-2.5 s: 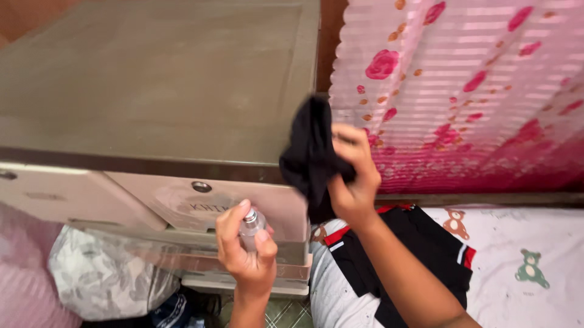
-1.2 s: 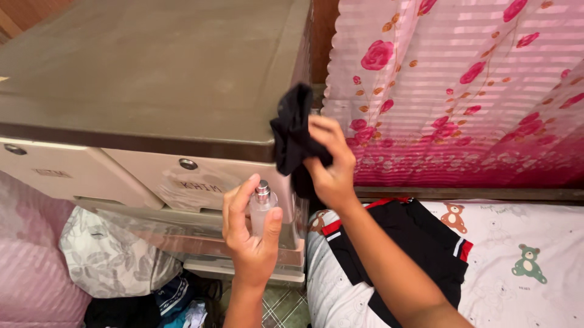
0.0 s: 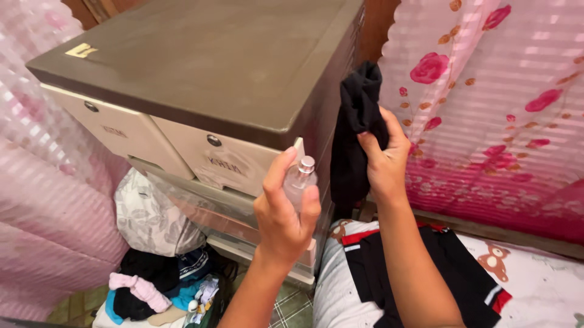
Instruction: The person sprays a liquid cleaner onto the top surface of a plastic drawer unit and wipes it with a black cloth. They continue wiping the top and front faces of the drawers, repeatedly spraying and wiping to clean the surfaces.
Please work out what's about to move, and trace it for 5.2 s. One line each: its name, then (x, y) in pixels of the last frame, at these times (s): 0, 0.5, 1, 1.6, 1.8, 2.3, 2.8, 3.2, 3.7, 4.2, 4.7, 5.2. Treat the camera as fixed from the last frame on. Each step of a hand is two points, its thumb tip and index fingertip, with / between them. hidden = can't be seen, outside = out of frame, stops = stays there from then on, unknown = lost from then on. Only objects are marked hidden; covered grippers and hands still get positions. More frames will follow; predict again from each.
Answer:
small clear spray bottle: (300, 182) (349, 175) (363, 163) (339, 160) (342, 155) (362, 164) (369, 102) (375, 76) (385, 59) (406, 97) (367, 181) (344, 206)
black wiping cloth: (356, 132) (375, 138) (393, 140) (376, 129) (388, 131) (391, 131) (416, 121) (421, 122) (431, 113) (429, 93) (369, 45) (345, 71)
left hand: (316, 187)/(284, 153) (370, 182)/(337, 152) (380, 169)/(393, 138) (359, 162)/(365, 130) (359, 156)/(366, 128) (378, 168)/(387, 138) (384, 102)/(385, 75) (387, 73)/(387, 49) (394, 55)/(390, 32) (413, 100)/(416, 69) (374, 186)/(373, 154) (354, 209)/(349, 179)
right hand: (358, 130)/(366, 107) (375, 139)/(382, 120) (392, 139)/(398, 122) (381, 128)/(386, 107) (393, 129)/(397, 109) (396, 125)/(402, 106) (424, 112)/(431, 96) (430, 112)/(438, 97) (440, 104)/(448, 89) (433, 86)/(440, 71) (373, 35)/(381, 13) (353, 79)/(360, 48)

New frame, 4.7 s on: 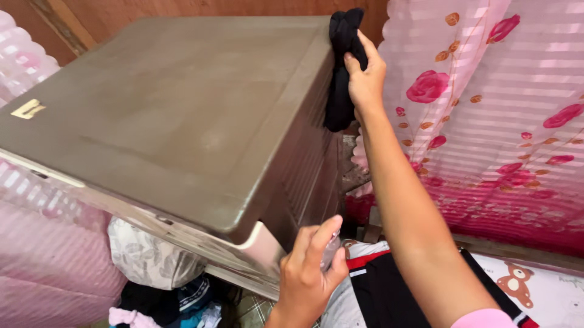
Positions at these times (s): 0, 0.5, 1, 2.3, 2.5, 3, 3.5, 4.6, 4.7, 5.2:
small clear spray bottle: (329, 250) (303, 280) (264, 290) outside outside outside outside (121, 291) (118, 284) (161, 269)
black wiping cloth: (343, 68) (310, 108) (317, 123) (223, 247) (187, 270) (169, 226) (203, 247) (170, 234) (176, 244) (185, 223)
left hand: (341, 251)/(334, 219) (317, 280)/(307, 250) (280, 293)/(268, 262) outside/(206, 327) outside outside outside (116, 304)/(118, 251) (111, 301)/(125, 248) (153, 268)/(176, 262)
right hand: (347, 58)/(354, 32) (320, 115)/(324, 82) (324, 133)/(329, 103) (246, 273)/(219, 257) (212, 286)/(175, 276) (174, 233)/(137, 215) (209, 253)/(176, 239) (169, 241)/(143, 226) (175, 250)/(150, 234) (198, 242)/(174, 220)

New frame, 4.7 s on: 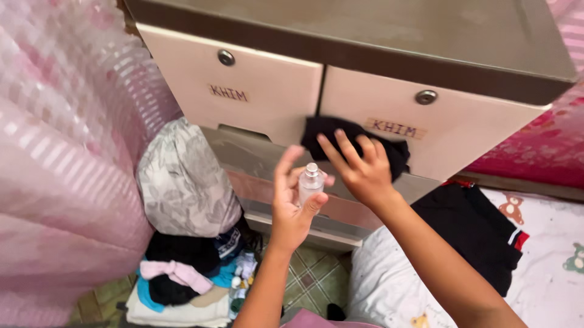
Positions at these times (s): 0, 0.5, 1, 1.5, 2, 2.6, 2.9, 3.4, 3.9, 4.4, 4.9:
small clear spray bottle: (311, 185) (309, 184) (320, 195) (346, 196) (350, 176) (402, 192) (421, 192) (439, 185) (370, 160) (357, 156) (303, 193)
black wiping cloth: (352, 146) (389, 112) (395, 152) (442, 155) (436, 158) (516, 213) (528, 220) (530, 219) (536, 218) (490, 202) (356, 103)
left hand: (323, 197)/(297, 152) (311, 179)/(317, 177) (302, 169)/(333, 193) (327, 169)/(349, 189) (353, 160)/(358, 176) (423, 185)/(409, 197) (445, 188)/(427, 199) (457, 182)/(448, 199) (356, 136)/(372, 153) (352, 130)/(362, 153) (300, 184)/(310, 199)
right hand: (339, 156)/(321, 136) (391, 137)/(391, 104) (398, 165)/(382, 147) (442, 171)/(433, 152) (441, 176)/(435, 158) (502, 232)/(527, 211) (514, 238)/(541, 221) (515, 242)/(545, 218) (532, 238)/(556, 217) (498, 220)/(520, 196) (352, 120)/(338, 100)

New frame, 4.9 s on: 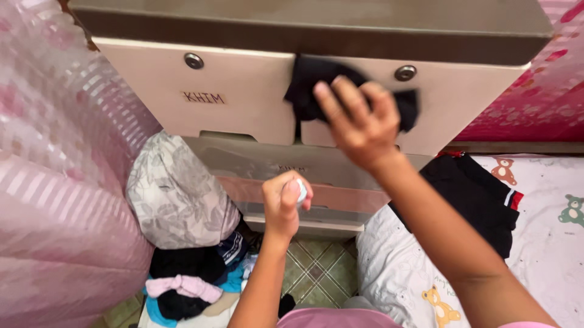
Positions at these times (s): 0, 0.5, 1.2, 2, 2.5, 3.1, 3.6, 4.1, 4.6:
small clear spray bottle: (298, 190) (279, 203) (298, 193) (315, 186) (317, 184) (318, 182) (322, 190) (302, 191) (315, 188)
black wiping cloth: (339, 91) (361, 78) (410, 88) (446, 105) (439, 139) (362, 135) (396, 142) (373, 142) (369, 133)
left hand: (294, 182)/(307, 196) (273, 193)/(289, 207) (293, 184)/(308, 198) (312, 178)/(324, 192) (318, 176)/(329, 189) (318, 174)/(329, 188) (325, 181)/(334, 195) (302, 182)/(315, 195) (316, 181)/(327, 194)
right hand: (338, 109)/(321, 90) (356, 96)/(339, 81) (401, 95)/(383, 84) (433, 116)/(435, 99) (426, 145)/(414, 131) (350, 142)/(337, 130) (399, 148)/(385, 134) (364, 144)/(349, 131) (359, 137)/(345, 125)

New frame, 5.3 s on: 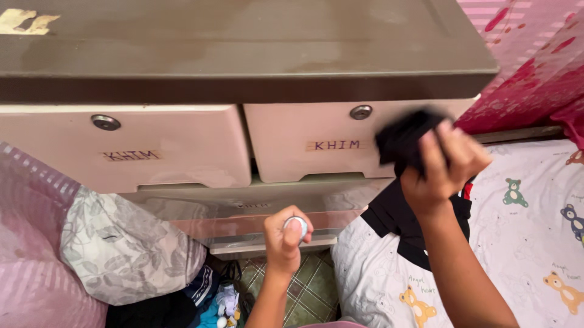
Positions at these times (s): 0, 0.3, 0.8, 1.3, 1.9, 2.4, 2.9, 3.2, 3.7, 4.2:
small clear spray bottle: (296, 229) (301, 225) (283, 231) (274, 241) (292, 239) (328, 231) (340, 231) (357, 233) (392, 226) (394, 234)
black wiping cloth: (412, 141) (367, 130) (301, 139) (313, 185) (324, 180) (433, 128) (383, 185) (439, 129) (403, 176) (425, 158)
left hand: (295, 222)/(308, 230) (303, 219)/(313, 227) (282, 226)/(297, 230) (273, 238)/(288, 241) (293, 235)/(305, 240) (334, 228)/(337, 236) (347, 229)/(349, 236) (365, 228)/(365, 234) (402, 221)/(395, 228) (404, 230)/(395, 234)
right hand: (420, 150)/(417, 137) (363, 142)/(350, 121) (283, 149)/(260, 132) (304, 196)/(281, 185) (312, 191)/(289, 181) (426, 139)/(413, 124) (386, 189)/(371, 185) (418, 142)/(437, 130) (391, 180)/(397, 180) (415, 178)/(439, 158)

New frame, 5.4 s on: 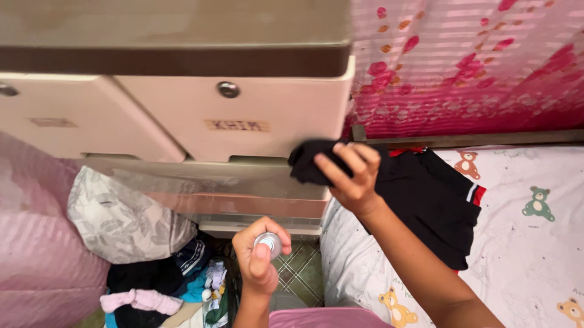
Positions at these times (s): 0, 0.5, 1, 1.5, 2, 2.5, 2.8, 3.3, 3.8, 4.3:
small clear spray bottle: (267, 245) (206, 237) (164, 227) (145, 233) (146, 204) (148, 186) (131, 187) (107, 197) (151, 201) (185, 200)
black wiping cloth: (327, 162) (266, 113) (188, 123) (202, 123) (233, 173) (217, 203) (213, 204) (188, 207) (207, 210) (230, 214)
left hand: (263, 244)/(283, 243) (196, 235)/(228, 234) (151, 225)/(189, 226) (131, 229)/(168, 234) (129, 193)/(163, 207) (144, 173)/(162, 190) (124, 176)/(150, 188) (91, 182)/(114, 194) (153, 189)/(168, 209) (189, 188)/(199, 211)
right hand: (332, 166)/(319, 157) (268, 125)/(241, 102) (193, 132)/(165, 109) (205, 130)/(183, 115) (240, 185)/(219, 164) (229, 212)/(215, 190) (226, 213)/(211, 191) (203, 214)/(187, 194) (218, 215)/(208, 196) (240, 223)/(233, 204)

